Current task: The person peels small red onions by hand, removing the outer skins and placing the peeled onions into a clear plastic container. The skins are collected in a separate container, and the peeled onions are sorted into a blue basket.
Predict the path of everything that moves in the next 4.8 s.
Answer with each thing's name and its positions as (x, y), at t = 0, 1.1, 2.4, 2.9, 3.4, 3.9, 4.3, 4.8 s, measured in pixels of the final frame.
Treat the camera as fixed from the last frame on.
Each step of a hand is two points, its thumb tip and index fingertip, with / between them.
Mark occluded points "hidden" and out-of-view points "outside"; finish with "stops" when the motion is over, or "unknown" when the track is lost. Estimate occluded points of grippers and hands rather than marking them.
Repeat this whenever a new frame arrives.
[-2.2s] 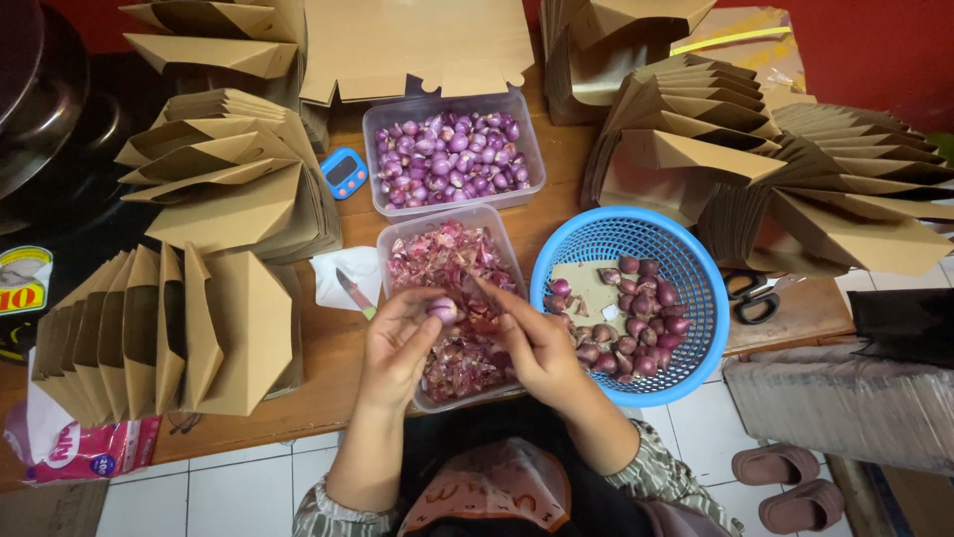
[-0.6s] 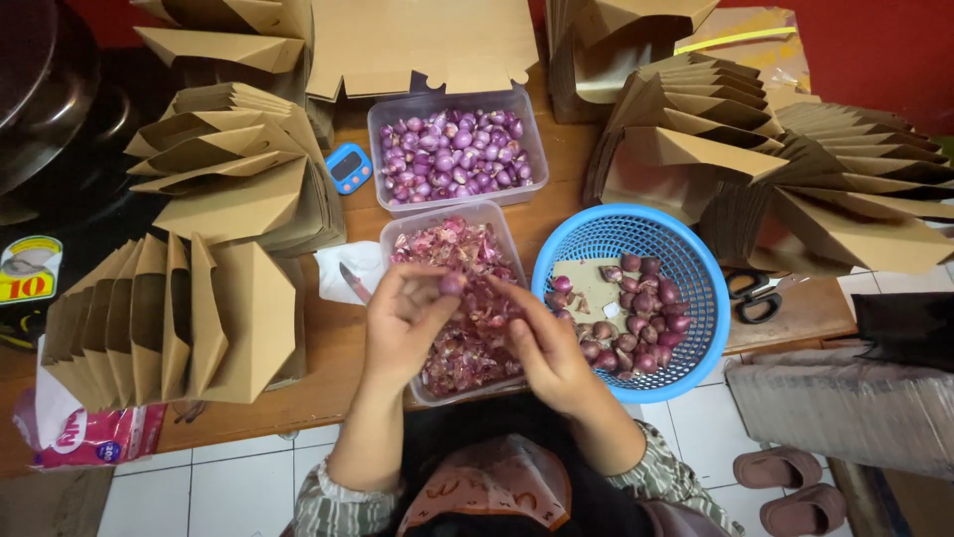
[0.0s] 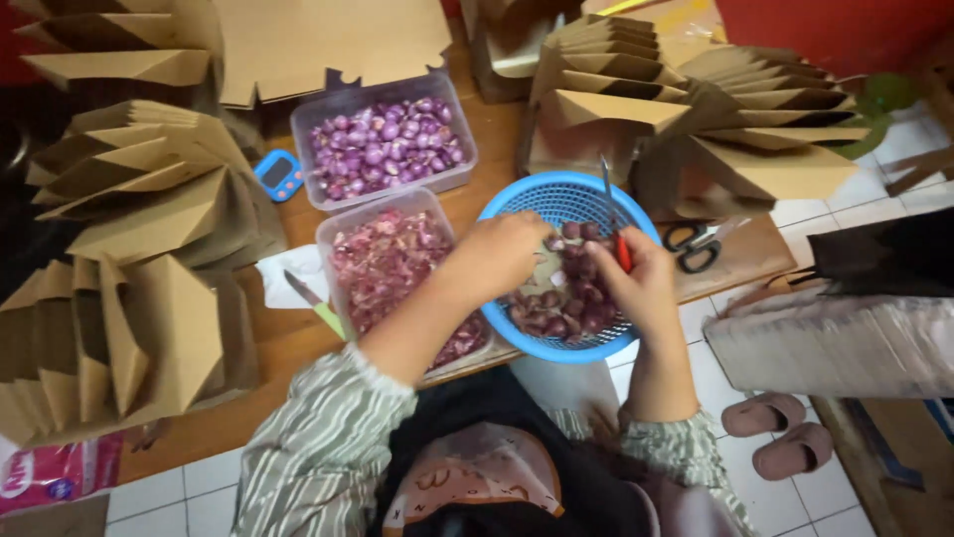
red-handled paring knife: (614, 224) (584, 238) (414, 296) (405, 306) (411, 307) (422, 298) (429, 285) (444, 276)
small red onion: hidden (531, 227) (399, 297) (396, 302) (402, 304) (404, 302) (397, 301) (388, 299)
left hand: (541, 258)/(545, 240) (537, 237)/(540, 208) (401, 310)/(389, 283) (411, 318)/(392, 289) (409, 319)/(390, 296) (403, 317)/(395, 289) (388, 311)/(390, 288) (382, 311)/(380, 298)
right hand: (587, 245)/(613, 264) (602, 242)/(588, 202) (436, 310)/(410, 290) (431, 317)/(401, 285) (430, 314)/(397, 297) (447, 308)/(415, 293) (457, 302)/(428, 285) (465, 292)/(440, 271)

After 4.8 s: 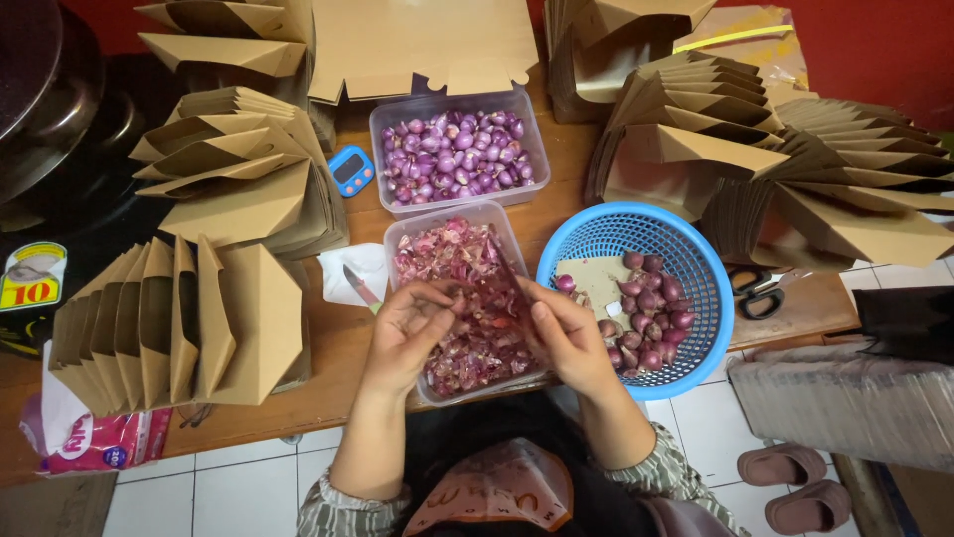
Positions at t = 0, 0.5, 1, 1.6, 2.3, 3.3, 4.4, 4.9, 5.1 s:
red-handled paring knife: (516, 286) (500, 304) (492, 308) (495, 308) (485, 317) (479, 305) (481, 314) (507, 288) (524, 285)
left hand: (450, 315)/(449, 301) (465, 316)/(456, 283) (465, 312)/(457, 291) (468, 316)/(456, 291) (459, 313)/(440, 292) (475, 310)/(454, 305) (467, 312)/(452, 282) (461, 307)/(464, 278) (454, 305)/(464, 278)
right hand: (535, 305)/(513, 281) (506, 325)/(478, 283) (513, 325)/(480, 298) (512, 319)/(484, 292) (504, 332)/(474, 305) (491, 314)/(470, 301) (502, 318)/(473, 292) (536, 298)/(505, 272) (537, 297)/(515, 264)

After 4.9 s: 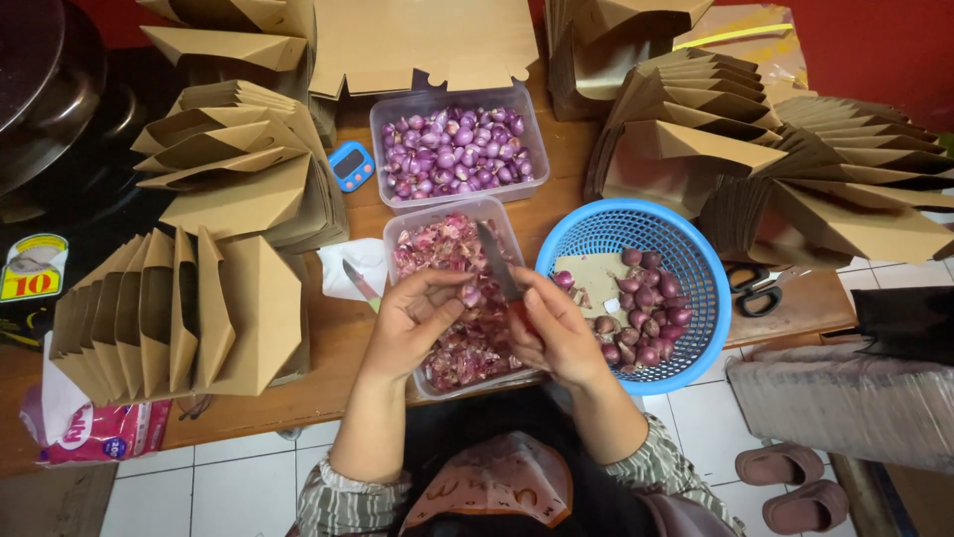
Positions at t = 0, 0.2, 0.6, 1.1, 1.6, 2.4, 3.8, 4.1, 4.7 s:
red-handled paring knife: (507, 283) (524, 280) (482, 307) (491, 298) (485, 307) (513, 293) (493, 300) (487, 303) (480, 302)
left hand: (461, 302)/(464, 273) (454, 299)/(464, 273) (469, 308)/(450, 278) (466, 305)/(446, 285) stops
right hand: (535, 294)/(505, 267) (537, 292)/(515, 259) (506, 317)/(471, 275) (510, 313)/(481, 292) (510, 320)/(482, 295) (515, 305)/(498, 266) (516, 311)/(487, 293) (502, 319)/(476, 281) (506, 324)/(476, 287)

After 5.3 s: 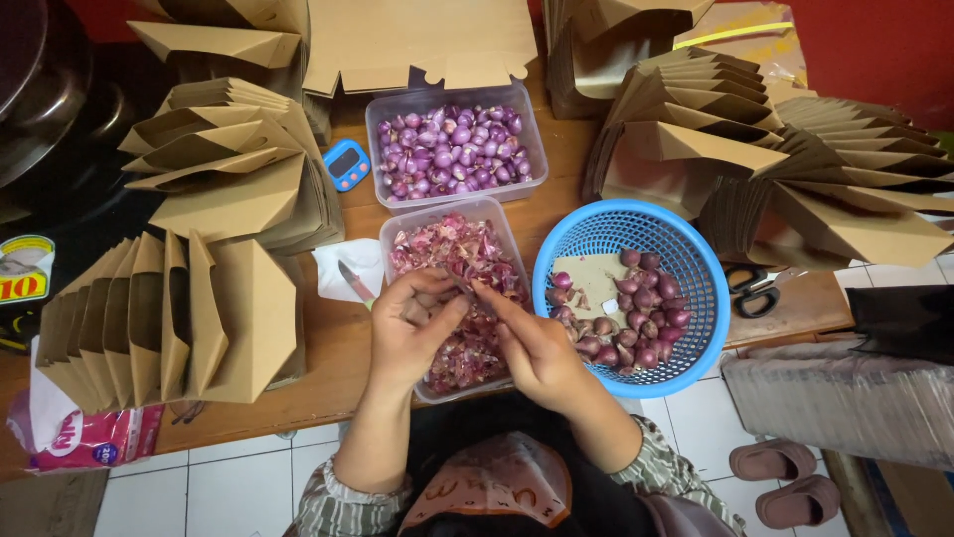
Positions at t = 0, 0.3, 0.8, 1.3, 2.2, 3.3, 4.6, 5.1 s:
red-handled paring knife: (480, 304) (486, 304) (489, 304) (508, 287) (483, 306) (481, 313) (523, 285) (485, 313)
small red onion: (461, 291) (462, 294) (457, 299) stops
left hand: (461, 302)/(444, 288) (461, 303)/(447, 286) (461, 306)/(449, 288) (449, 313)/(442, 287) (458, 313)/(444, 285) (467, 315)/(448, 298) (454, 320)/(456, 294) (466, 321)/(453, 289)
right hand: (509, 327)/(482, 291) (511, 320)/(482, 295) (517, 319)/(485, 296) (531, 306)/(503, 278) (501, 321)/(472, 292) (512, 336)/(480, 299) (546, 302)/(519, 271) (506, 329)/(473, 295)

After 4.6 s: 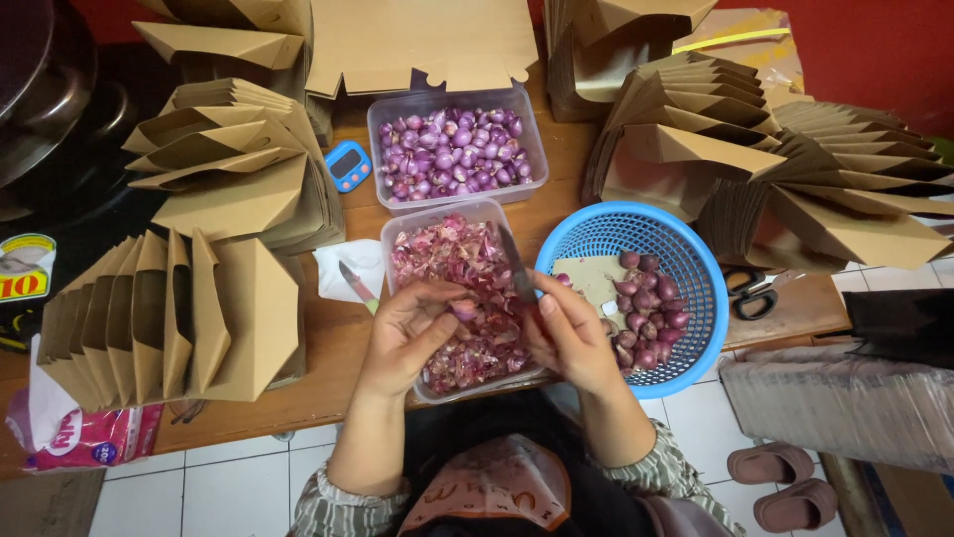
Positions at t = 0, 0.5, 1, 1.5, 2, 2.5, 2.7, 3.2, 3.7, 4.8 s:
red-handled paring knife: (523, 285) (485, 313) (483, 316) (481, 316) (488, 311) (478, 307) (490, 302) (516, 282) (515, 293) (498, 291)
small red onion: (462, 310) (458, 304) (456, 304) (457, 300) (461, 302) (459, 296) (463, 295) (459, 282) (461, 281) (464, 295)
left hand: (455, 320)/(456, 294) (467, 321)/(454, 289) (460, 318)/(448, 293) (459, 312)/(447, 292) (461, 315)/(449, 287) (463, 308)/(453, 287) (460, 299)/(454, 277) (448, 290)/(454, 261) (450, 293)/(451, 267) (453, 304)/(449, 281)
right hand: (547, 302)/(520, 271) (506, 328)/(474, 295) (507, 331)/(473, 301) (497, 332)/(467, 296) (506, 331)/(476, 297) (501, 328)/(472, 295) (511, 319)/(479, 296) (535, 297)/(509, 276) (526, 307)/(498, 266) (520, 312)/(494, 282)

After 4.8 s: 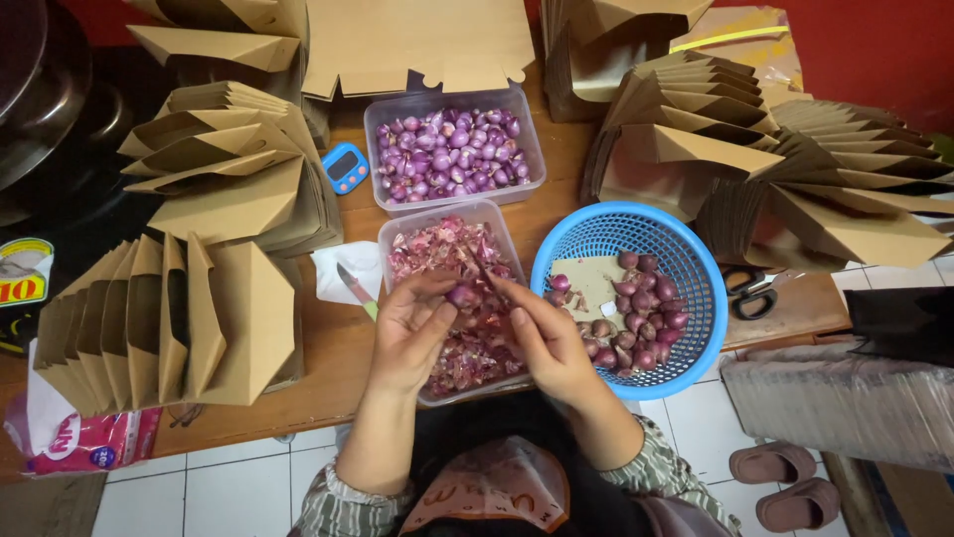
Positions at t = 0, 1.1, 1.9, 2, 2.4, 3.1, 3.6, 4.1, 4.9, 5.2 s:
red-handled paring knife: (496, 292) (485, 305) (551, 277) (560, 272) (674, 275) (698, 271) (685, 264) (661, 270) (488, 310) (480, 308)
small red onion: (462, 297) (460, 305) (428, 229) hidden hidden hidden hidden hidden hidden hidden
small red onion: hidden hidden hidden hidden hidden hidden (621, 256) (607, 242) (462, 296) (461, 305)
left hand: (451, 306)/(448, 283) (475, 315)/(453, 310) (453, 224)/(449, 215) (469, 205)/(442, 126) (598, 311)/(607, 279) (629, 319)/(625, 309) (626, 273)/(633, 255) (615, 261)/(612, 229) (463, 306)/(451, 293) (462, 316)/(447, 296)
right hand: (519, 313)/(493, 284) (496, 322)/(473, 293) (544, 291)/(543, 257) (556, 294)/(568, 241) (645, 288)/(670, 309) (680, 279)/(675, 278) (672, 279)/(677, 241) (661, 280)/(662, 222) (502, 328)/(474, 291) (504, 334)/(474, 298)

